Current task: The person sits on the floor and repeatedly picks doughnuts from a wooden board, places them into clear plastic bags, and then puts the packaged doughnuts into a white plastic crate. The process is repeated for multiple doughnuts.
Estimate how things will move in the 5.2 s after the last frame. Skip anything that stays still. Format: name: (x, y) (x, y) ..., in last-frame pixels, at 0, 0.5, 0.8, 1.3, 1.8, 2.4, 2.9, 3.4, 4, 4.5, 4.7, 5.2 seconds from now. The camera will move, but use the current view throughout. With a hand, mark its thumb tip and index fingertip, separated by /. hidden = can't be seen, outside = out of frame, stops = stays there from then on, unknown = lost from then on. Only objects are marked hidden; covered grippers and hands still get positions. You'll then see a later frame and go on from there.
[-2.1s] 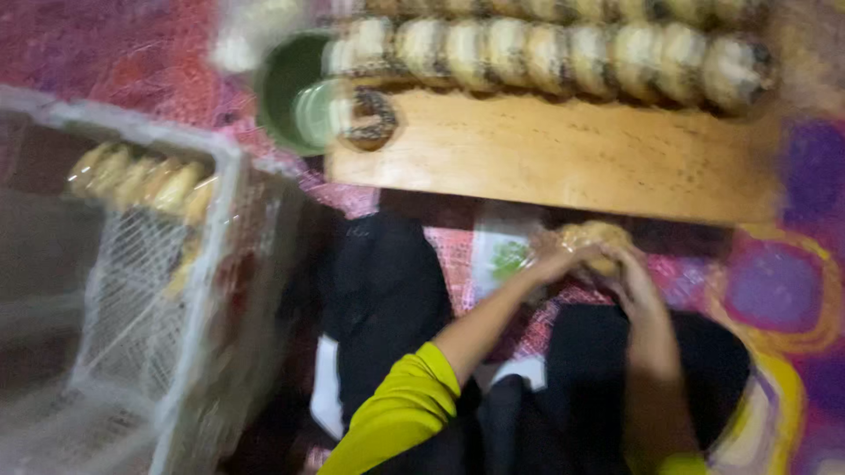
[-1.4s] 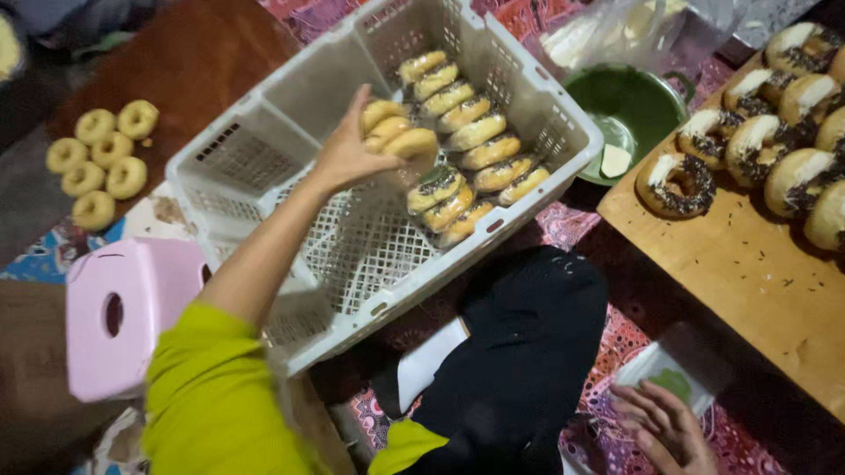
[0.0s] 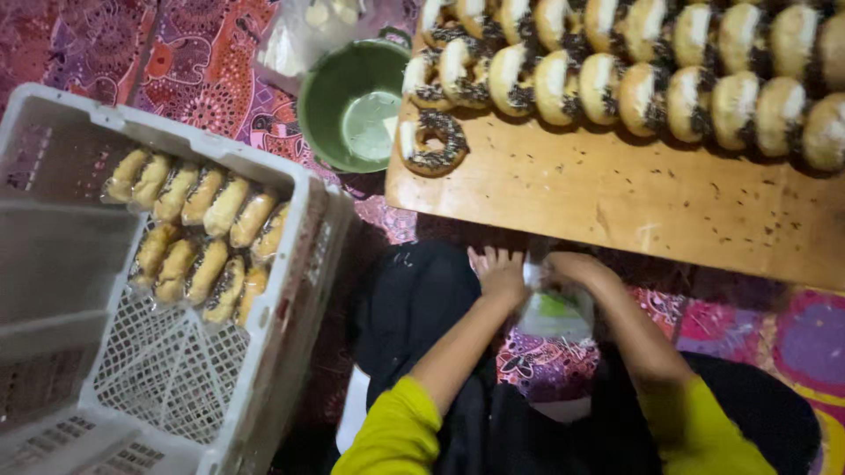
doughnut with chocolate sprinkles: (432, 142) (415, 146) (466, 170) (486, 296) (520, 305) outside outside (392, 344) (608, 297) (630, 296) stops
doughnut with chocolate sprinkles: (826, 132) (826, 132) (826, 132) (826, 132) (826, 132) (826, 132) (826, 132) (826, 132) (826, 132) (826, 132) (826, 132) (796, 134)
clear plastic bag with green logo: (554, 303) (377, 265) (354, 278) (426, 260) (519, 328) outside outside (388, 357) (609, 298) (629, 299) stops
clear plastic bag with green logo: hidden hidden hidden hidden hidden hidden hidden hidden (546, 302) (540, 306) (537, 309) (470, 278)
left hand: (532, 289)/(514, 248) (358, 242)/(375, 230) (335, 266)/(356, 252) (404, 231)/(431, 213) (508, 291)/(506, 269) (536, 469)/(549, 459) (482, 402)/(512, 377) (376, 357)/(372, 353) (522, 315)/(511, 269) (511, 301)/(510, 260) (521, 284)/(494, 256) (441, 257)/(475, 252)
right hand: (549, 273)/(546, 267) (398, 184)/(464, 111) (480, 213)/(556, 141) (495, 321)/(591, 241) (550, 369)/(618, 348) (686, 381)/(687, 370) (526, 421)/(522, 398) (446, 332)/(443, 330) (611, 288)/(638, 282) (514, 286)/(537, 287) (538, 308)/(532, 285) (769, 138)/outside

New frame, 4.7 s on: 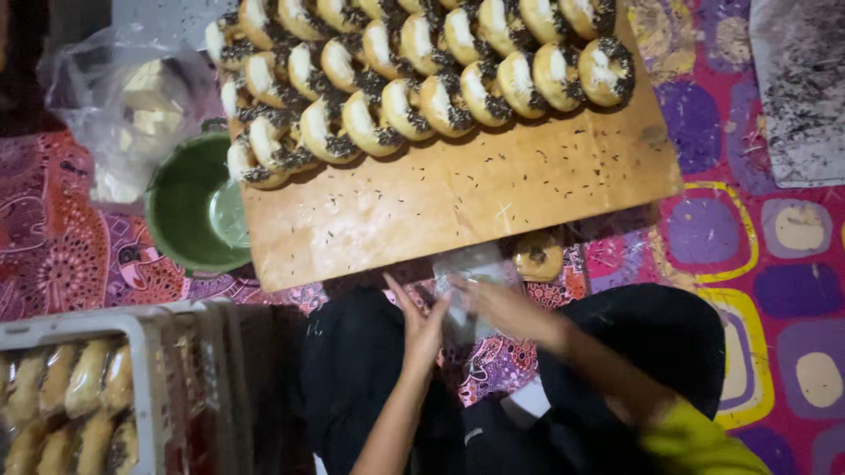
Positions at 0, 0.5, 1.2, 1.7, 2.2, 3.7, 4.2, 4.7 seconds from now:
doughnut with chocolate sprinkles: (606, 71) (598, 73) (583, 242) (464, 298) (495, 394) (487, 310) (517, 257) (517, 257)
clear plastic bag with green logo: (459, 306) (388, 304) (440, 264) (457, 291) (493, 371) (489, 306) (519, 253) (519, 253)
clear plastic bag with green logo: hidden hidden hidden hidden hidden hidden (473, 290) (390, 308)
left hand: (437, 289)/(410, 273) (353, 296)/(387, 278) (402, 262)/(433, 236) (454, 308)/(465, 292) (467, 380)/(481, 356) (446, 389)/(423, 346) (459, 303)/(433, 256) (356, 291)/(382, 279)
right hand: (462, 304)/(453, 285) (576, 84)/(686, 42) (552, 274)/(678, 206) (475, 367)/(556, 271) (530, 381)/(518, 355) (499, 311)/(501, 300) (445, 261)/(439, 242) (495, 264)/(492, 253)

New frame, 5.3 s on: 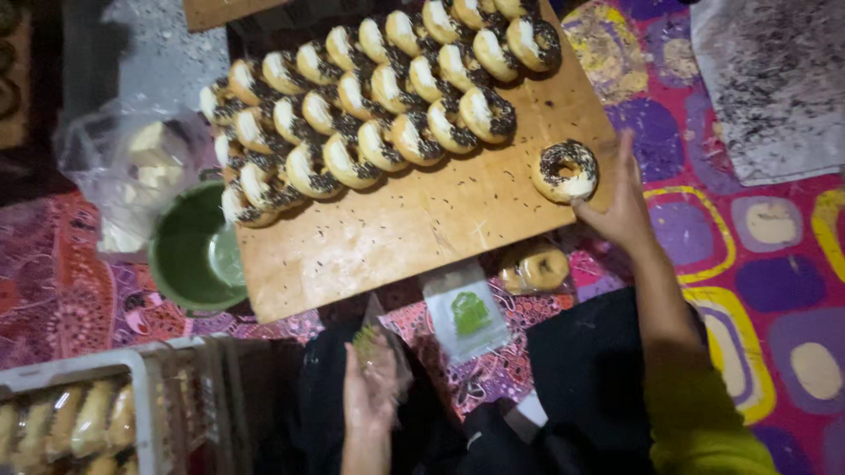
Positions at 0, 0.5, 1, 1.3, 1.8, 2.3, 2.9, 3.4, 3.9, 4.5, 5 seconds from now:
doughnut with chocolate sprinkles: (544, 268) (544, 268) (544, 268) (544, 268) (544, 268) (544, 268) (544, 268) (550, 253) outside outside outside
doughnut with chocolate sprinkles: (515, 274) (515, 274) (515, 274) (515, 274) (515, 274) (515, 274) (515, 274) (536, 257) outside outside outside
doughnut with chocolate sprinkles: (565, 172) (506, 324) (455, 338) (502, 425) outside (455, 446) (505, 321) (521, 270) outside outside hidden
clear plastic bag with green logo: (544, 269) (544, 269) (544, 269) (544, 269) (544, 269) (544, 269) (544, 269) (550, 253) outside outside outside
clear plastic bag with green logo: (515, 274) (515, 274) (515, 274) (515, 274) (515, 274) (515, 274) (515, 274) (536, 253) outside outside outside
clear plastic bag with green logo: (376, 356) (417, 307) (450, 337) (500, 416) outside (456, 448) (505, 323) (522, 270) outside outside hidden
clear plastic bag with green logo: hidden hidden hidden hidden hidden hidden hidden hidden (471, 352) (471, 352) (482, 318)
left hand: (346, 343)/(369, 330) (376, 307)/(406, 283) (442, 334)/(448, 317) (455, 388)/(457, 363) outside (404, 439)/(409, 432) (480, 346)/(471, 332) (566, 266)/(537, 253) outside outside (465, 322)/(436, 308)
right hand: (562, 202)/(634, 125) (498, 340)/(593, 257) (502, 401)/(531, 332) (516, 386)/(504, 373) (575, 419)/(556, 355) (473, 384)/(460, 386) (526, 327)/(527, 309) (566, 260)/(557, 255) outside/(410, 397) (548, 367)/(530, 331) (504, 333)/(515, 297)

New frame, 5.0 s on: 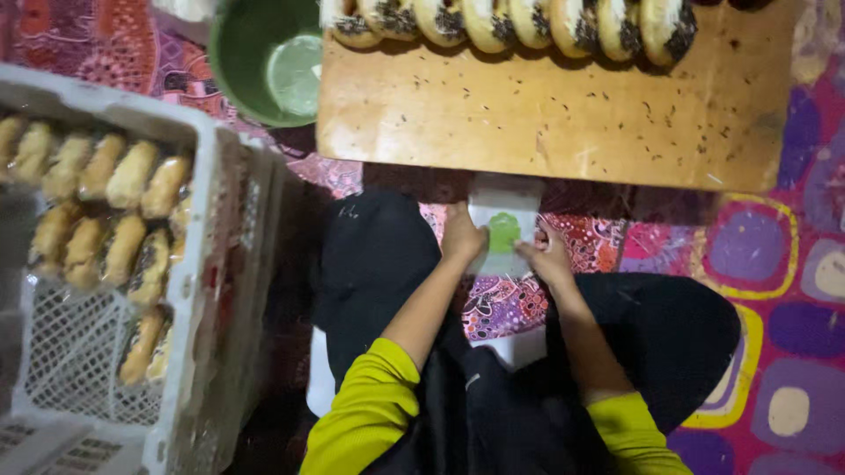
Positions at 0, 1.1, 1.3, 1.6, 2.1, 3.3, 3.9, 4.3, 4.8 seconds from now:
doughnut with chocolate sprinkles: (667, 29) (667, 29) (667, 29) (658, 36) (660, 159) (546, 387) (491, 391) (392, 288) (585, 218)
clear plastic bag with green logo: (503, 232) (492, 233) (383, 214) (388, 228) (472, 205) (545, 376) (492, 388) (393, 285) (586, 218)
left hand: (488, 228)/(464, 204) (453, 208)/(455, 198) (340, 182)/(366, 172) (350, 209)/(376, 193) (425, 190)/(457, 173) (533, 345)/(544, 344) (436, 366)/(491, 341) (368, 320)/(361, 318) (492, 259)/(473, 209)
right hand: (520, 253)/(545, 224) (488, 258)/(479, 218) (631, 81)/(649, 72) (625, 58)/(733, 9) (623, 178)/(782, 133) (567, 376)/(565, 349) (491, 395)/(488, 354) (438, 296)/(435, 291) (587, 210)/(609, 211)

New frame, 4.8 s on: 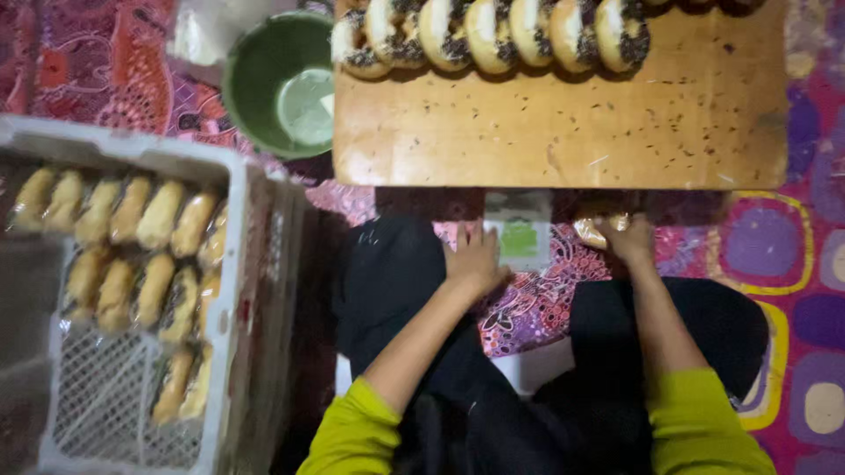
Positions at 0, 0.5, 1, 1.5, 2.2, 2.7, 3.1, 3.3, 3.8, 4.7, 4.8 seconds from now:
doughnut with chocolate sprinkles: (622, 34) (622, 34) (624, 46) (641, 136) (523, 230) (555, 367) (515, 459) (552, 445) (511, 429) (597, 243) (587, 237)
clear plastic bag with green logo: (518, 237) (522, 249) (426, 236) (462, 229) (517, 229) (556, 359) (518, 452) (559, 439) (511, 432) (594, 242) (587, 237)
left hand: (512, 272)/(490, 223) (498, 248)/(495, 211) (392, 218)/(420, 208) (422, 219)/(452, 202) (518, 232)/(514, 216) (534, 314)/(556, 318) (527, 402)/(542, 388) (543, 431)/(548, 417) (490, 367)/(505, 367) (508, 263)/(489, 229) (505, 266)/(484, 233)
right hand: (603, 221)/(625, 221) (521, 231)/(518, 225) (599, 70)/(693, 32) (600, 168)/(731, 114) (551, 293)/(649, 217) (578, 357)/(574, 332) (607, 387)/(613, 366) (618, 340)/(621, 322) (529, 379)/(515, 365) (579, 227)/(592, 208) (534, 230)/(540, 207)

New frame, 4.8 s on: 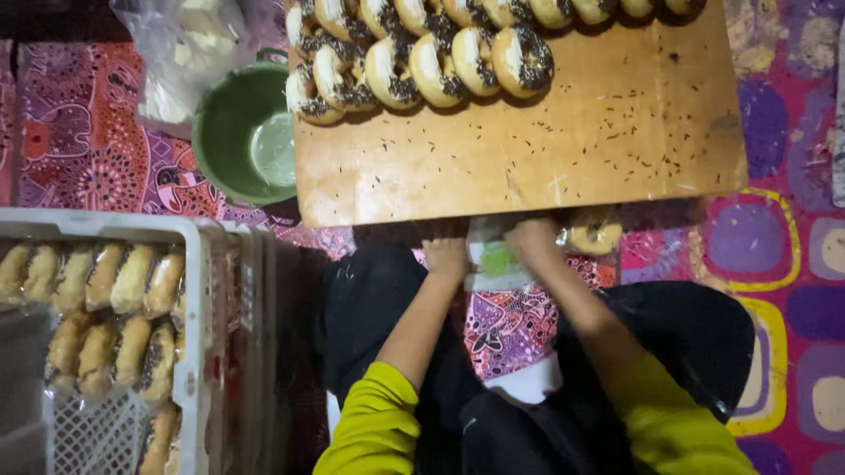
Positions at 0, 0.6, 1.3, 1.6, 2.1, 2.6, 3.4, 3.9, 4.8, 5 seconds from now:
doughnut with chocolate sprinkles: (595, 231) (595, 231) (595, 231) (595, 231) (595, 231) (595, 231) (595, 231) (595, 231) outside outside
doughnut with chocolate sprinkles: (565, 237) (565, 237) (565, 237) (565, 237) (565, 237) (565, 237) (565, 237) (565, 237) outside outside
doughnut with chocolate sprinkles: (522, 61) (522, 61) (522, 61) (539, 241) (474, 263) (528, 377) (499, 435) (421, 339) (269, 464) outside
clear plastic bag with green logo: (595, 234) (595, 234) (595, 234) (595, 234) (595, 234) (595, 234) (595, 234) (595, 234) outside outside
clear plastic bag with green logo: (565, 237) (565, 237) (565, 237) (565, 237) (565, 237) (565, 237) (565, 237) (565, 237) outside outside
clear plastic bag with green logo: (496, 257) (441, 277) (361, 265) (436, 247) (470, 275) (527, 395) (498, 453) (422, 342) outside outside
left hand: (486, 272)/(462, 241) (395, 256)/(423, 244) (319, 257)/(347, 231) (390, 236)/(416, 214) (461, 271)/(467, 255) (497, 363)/(508, 336) (443, 398)/(492, 380) (406, 370)/(403, 360) outside outside
right hand: (510, 233)/(513, 209) (466, 352)/(437, 296) (538, 173)/(631, 108) (523, 277)/(641, 184) (491, 341)/(582, 269) (559, 355)/(559, 339) (499, 427)/(490, 404) (453, 343)/(452, 331) (486, 361)/(466, 334) (488, 323)/(472, 307)

